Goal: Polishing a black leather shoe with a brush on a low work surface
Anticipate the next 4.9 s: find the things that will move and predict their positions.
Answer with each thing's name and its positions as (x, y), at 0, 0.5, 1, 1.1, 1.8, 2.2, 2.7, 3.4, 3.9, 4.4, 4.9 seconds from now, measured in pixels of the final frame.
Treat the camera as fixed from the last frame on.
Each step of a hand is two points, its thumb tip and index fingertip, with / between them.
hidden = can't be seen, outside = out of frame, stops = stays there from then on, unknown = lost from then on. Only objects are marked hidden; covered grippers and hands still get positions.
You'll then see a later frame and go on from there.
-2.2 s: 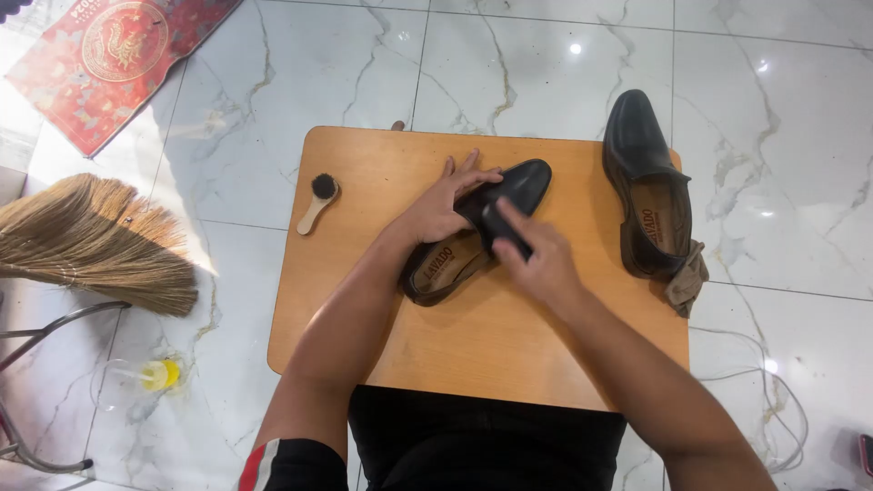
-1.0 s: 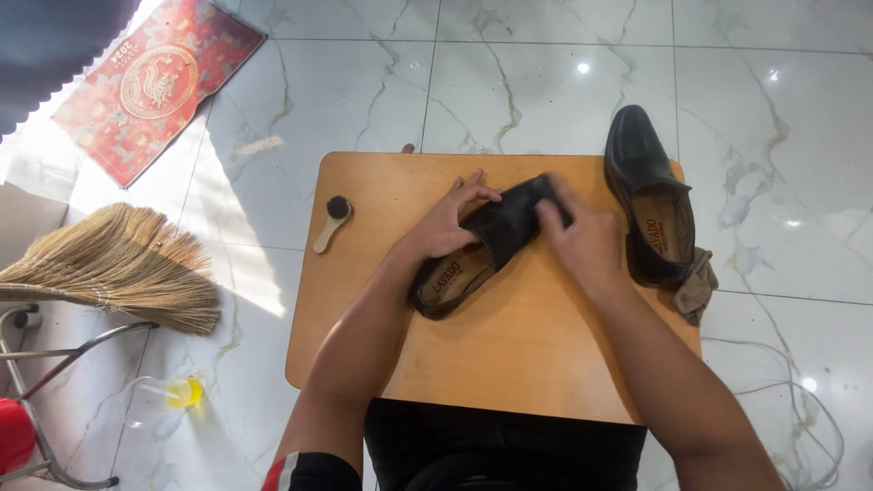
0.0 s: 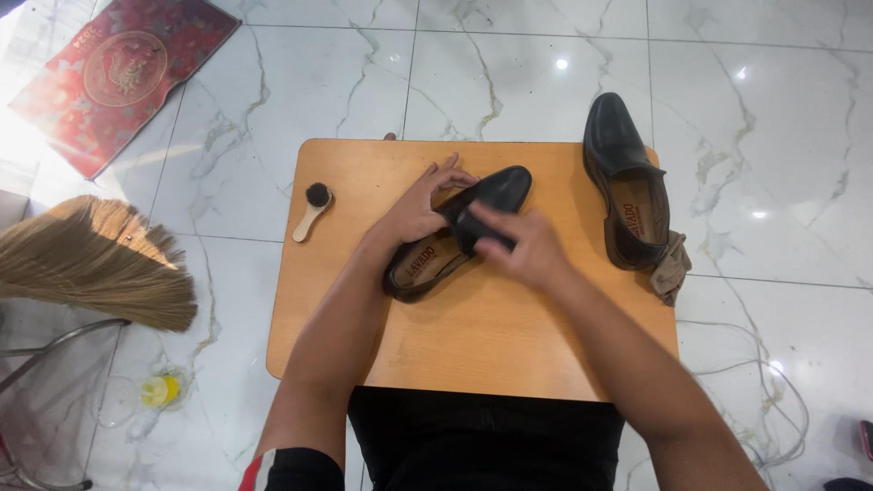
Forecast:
black shoe polishing brush: (484, 232) (520, 183) (475, 248) (494, 217) (474, 247) (483, 236) (526, 185) (520, 195) (485, 222) (485, 229) (514, 189)
right hand: (481, 250)/(478, 209) (510, 194)/(521, 158) (465, 268)/(467, 222) (489, 236)/(488, 196) (478, 253)/(475, 211) (480, 255)/(472, 213) (512, 193)/(527, 160) (506, 209)/(514, 173) (477, 238)/(481, 194) (481, 244)/(478, 205) (502, 196)/(518, 165)

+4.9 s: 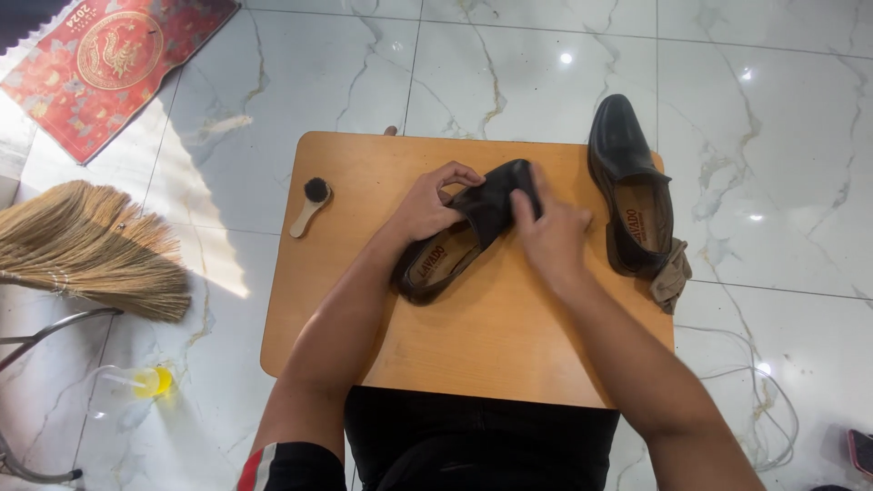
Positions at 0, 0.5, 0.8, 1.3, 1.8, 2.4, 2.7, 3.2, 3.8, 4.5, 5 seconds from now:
black shoe polishing brush: (527, 190) (483, 236) (516, 202) (485, 233) (533, 184) (498, 221) (487, 232) (542, 174) (492, 224) (490, 223) (527, 197)
right hand: (514, 196)/(532, 165) (475, 252)/(483, 209) (505, 214)/(517, 179) (477, 253)/(482, 210) (519, 192)/(537, 157) (489, 233)/(492, 193) (479, 249)/(485, 206) (528, 179)/(547, 151) (486, 242)/(487, 201) (484, 239)/(483, 201) (514, 202)/(531, 169)

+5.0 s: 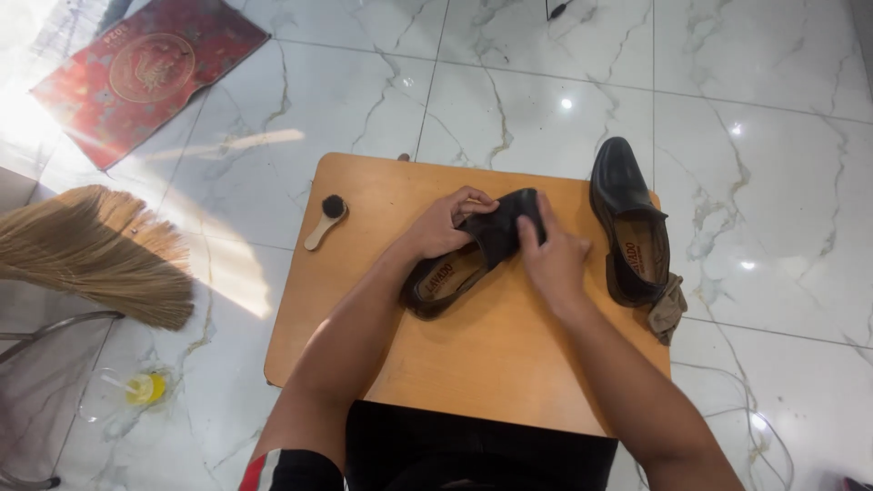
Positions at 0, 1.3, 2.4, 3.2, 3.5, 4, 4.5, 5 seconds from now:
black shoe polishing brush: (533, 218) (531, 215) (512, 228) (490, 258) (502, 236) (501, 245) (524, 211) (491, 254)
right hand: (521, 222)/(537, 192) (521, 223)/(528, 190) (505, 237)/(512, 203) (477, 271)/(486, 228) (492, 248)/(501, 210) (494, 260)/(494, 221) (513, 218)/(527, 187) (481, 269)/(490, 229)

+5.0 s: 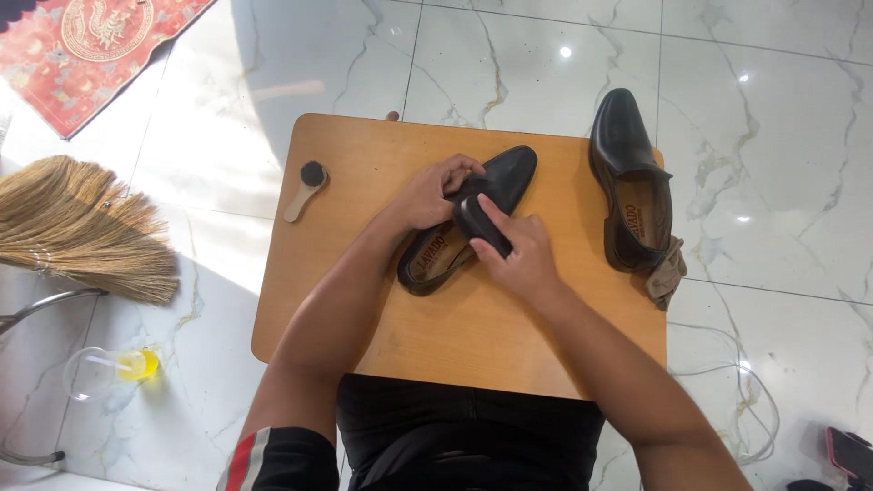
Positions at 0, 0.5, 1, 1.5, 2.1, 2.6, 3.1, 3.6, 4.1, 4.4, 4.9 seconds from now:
black shoe polishing brush: (483, 226) (519, 188) (506, 206) (526, 196) (523, 186) (490, 217) (501, 212) (509, 205) (530, 184) (526, 184) (490, 228)
left hand: (468, 211)/(480, 174) (463, 206)/(481, 165) (464, 212)/(483, 165) (473, 218)/(490, 174) (464, 211)/(486, 168) (463, 216)/(486, 180) (469, 204)/(487, 154) (473, 211)/(487, 167) (465, 213)/(484, 172) (464, 212)/(482, 178) (461, 215)/(480, 166)
right hand: (472, 243)/(482, 200) (509, 201)/(515, 165) (494, 214)/(503, 176) (513, 207)/(523, 168) (510, 197)/(514, 162) (485, 231)/(483, 194) (490, 227)/(497, 186) (498, 218)/(503, 182) (517, 192)/(527, 160) (514, 193)/(523, 157) (479, 248)/(481, 203)

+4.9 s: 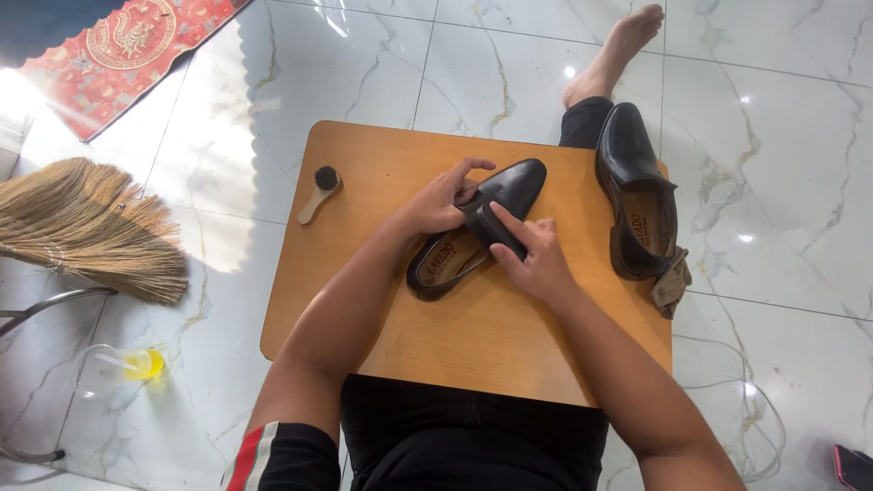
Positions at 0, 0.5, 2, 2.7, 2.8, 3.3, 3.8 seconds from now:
black shoe polishing brush: (499, 232) (543, 185) (532, 189) (535, 186) (501, 220) (509, 220) (531, 189)
left hand: (471, 219)/(490, 170) (473, 215)/(491, 173) (471, 217)/(486, 178) (465, 216)/(488, 179) (466, 217)/(489, 180) (468, 221)/(483, 183) (471, 220)/(470, 192)
right hand: (487, 251)/(491, 207) (529, 190)/(542, 159) (520, 195)/(533, 161) (523, 194)/(536, 164) (492, 230)/(493, 191) (503, 236)/(501, 199) (513, 196)/(527, 171)

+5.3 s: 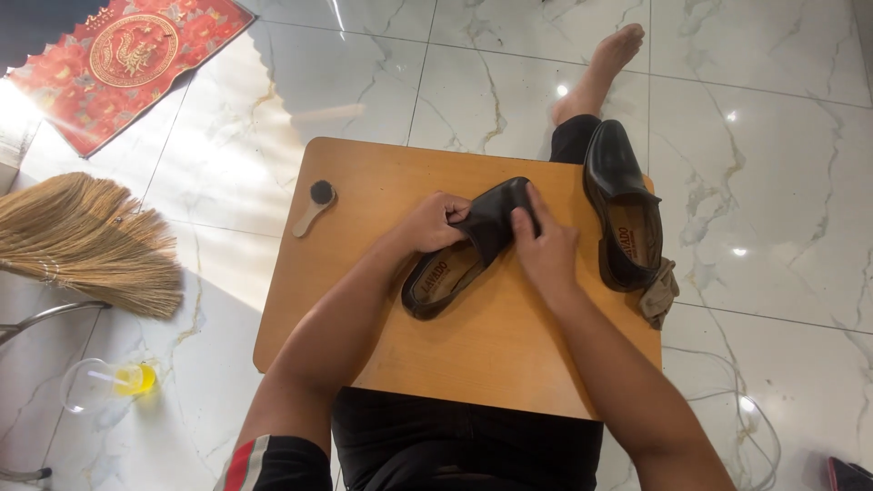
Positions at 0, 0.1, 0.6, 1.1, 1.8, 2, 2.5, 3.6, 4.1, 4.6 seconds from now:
black shoe polishing brush: (527, 209) (494, 242) (504, 241) (523, 213) (527, 216) (484, 252) (536, 205) (512, 225) (528, 207) (496, 242)
right hand: (518, 218)/(527, 187) (490, 255)/(490, 216) (499, 256)/(498, 219) (514, 220)/(523, 188) (516, 224)/(524, 194) (480, 268)/(479, 228) (529, 209)/(533, 183) (503, 233)/(504, 198) (523, 213)/(525, 184) (489, 252)/(488, 216)

